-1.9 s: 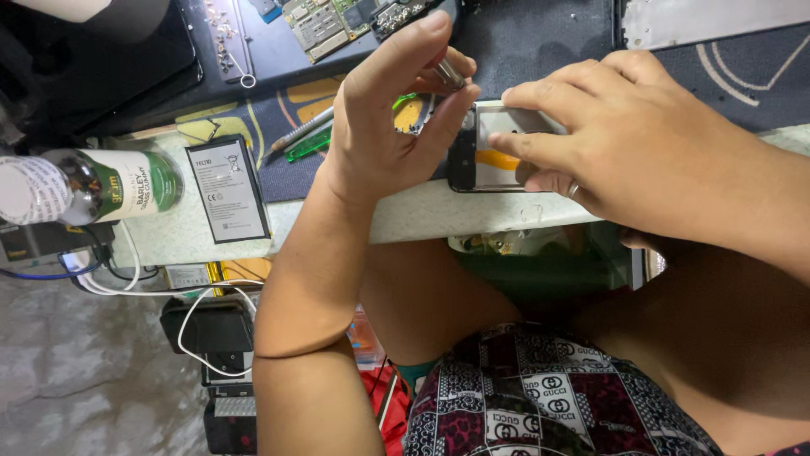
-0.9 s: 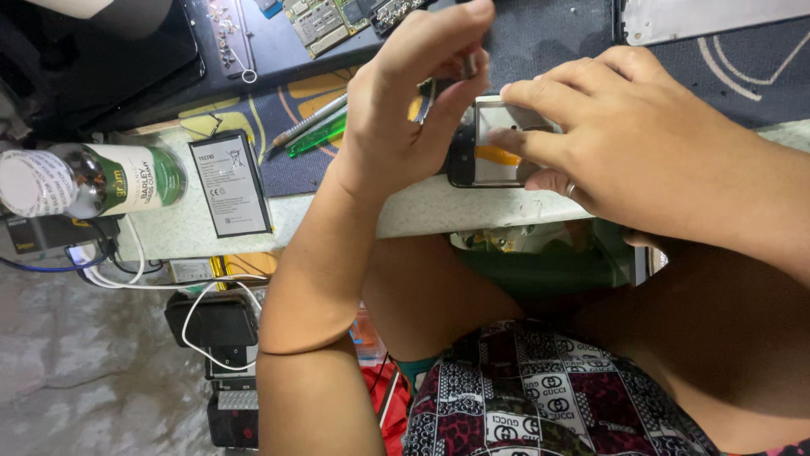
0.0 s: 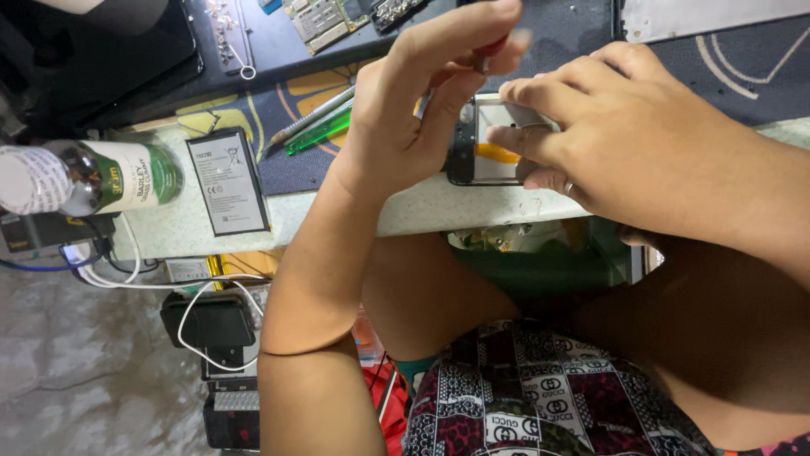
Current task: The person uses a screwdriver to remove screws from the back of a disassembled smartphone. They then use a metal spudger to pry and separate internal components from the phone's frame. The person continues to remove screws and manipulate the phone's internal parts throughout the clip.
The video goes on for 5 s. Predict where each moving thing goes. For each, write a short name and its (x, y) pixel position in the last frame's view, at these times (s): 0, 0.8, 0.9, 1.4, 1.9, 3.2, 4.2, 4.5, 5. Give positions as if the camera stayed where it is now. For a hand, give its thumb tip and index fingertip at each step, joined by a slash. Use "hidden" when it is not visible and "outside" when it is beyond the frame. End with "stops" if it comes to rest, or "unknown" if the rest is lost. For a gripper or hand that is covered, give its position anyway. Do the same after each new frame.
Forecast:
silver precision screwdriver with red cap: (485, 61) (451, 38) (438, 36) (446, 54) (416, 38) (276, 41) (292, 67) (290, 65) (298, 68)
left hand: (478, 69)/(477, 21) (471, 59)/outside (465, 54)/outside (469, 65)/(428, 1) (446, 50)/outside (311, 32)/(175, 27) (321, 70)/(177, 72) (316, 68)/(171, 75) (328, 70)/(182, 86)
right hand: (550, 182)/(509, 145) (546, 141)/(518, 126) (530, 124)/(517, 106) (484, 103)/(501, 92) (490, 67)/(504, 59) (407, 117)/(422, 111) (428, 27)/(423, 43) (434, 28)/(429, 42) (443, 13)/(436, 36)

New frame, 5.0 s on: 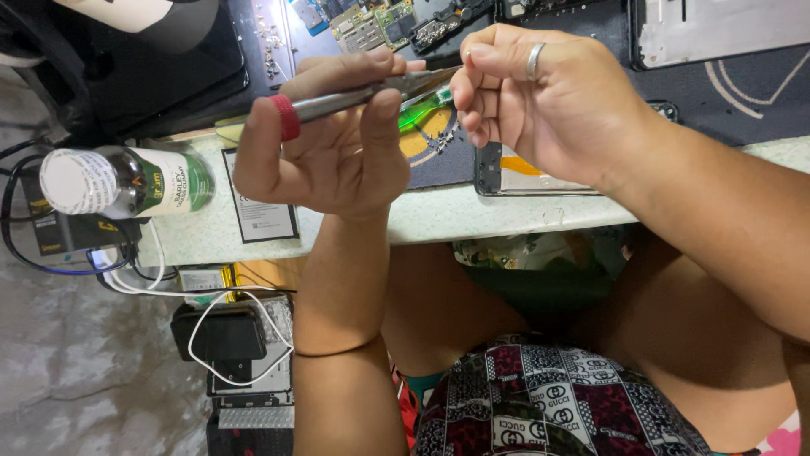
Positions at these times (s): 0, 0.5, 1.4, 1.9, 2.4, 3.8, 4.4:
silver precision screwdriver with red cap: (359, 95) (360, 91) (359, 89) (355, 92) (360, 86) (357, 55) (480, 77)
left hand: (383, 96)/(253, 109) (392, 89)/(263, 107) (392, 89)/(259, 97) (388, 92)/(254, 105) (396, 88)/(258, 95) (403, 68)/(256, 33) (501, 96)/(473, 28)
right hand: (482, 46)/(476, 67) (476, 52)/(470, 71) (469, 55)/(466, 76) (470, 54)/(467, 75) (470, 54)/(466, 72) (500, 42)/(482, 48) (556, 199)/(503, 153)

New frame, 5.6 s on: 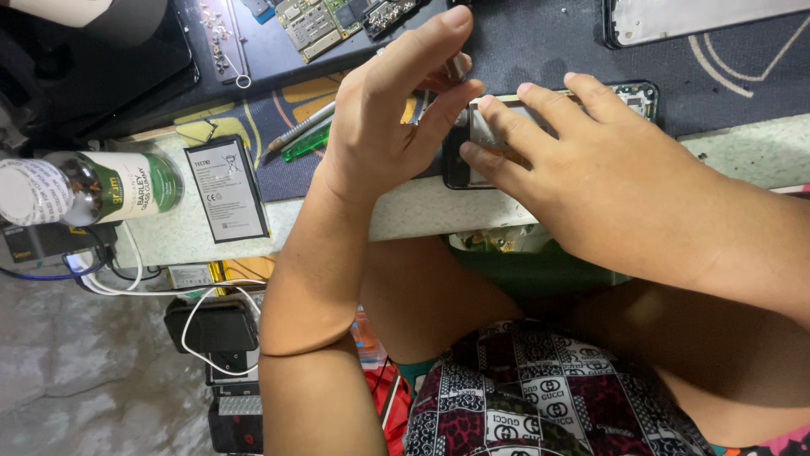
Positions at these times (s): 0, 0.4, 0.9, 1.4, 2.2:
silver precision screwdriver with red cap: (456, 66) (455, 75) (464, 63) (469, 62) (481, 63)
left hand: (479, 86)/(453, 18) (484, 87)/(456, 27) (472, 72)/(465, 15) (475, 67)/(467, 18) (485, 75)/(488, 25)

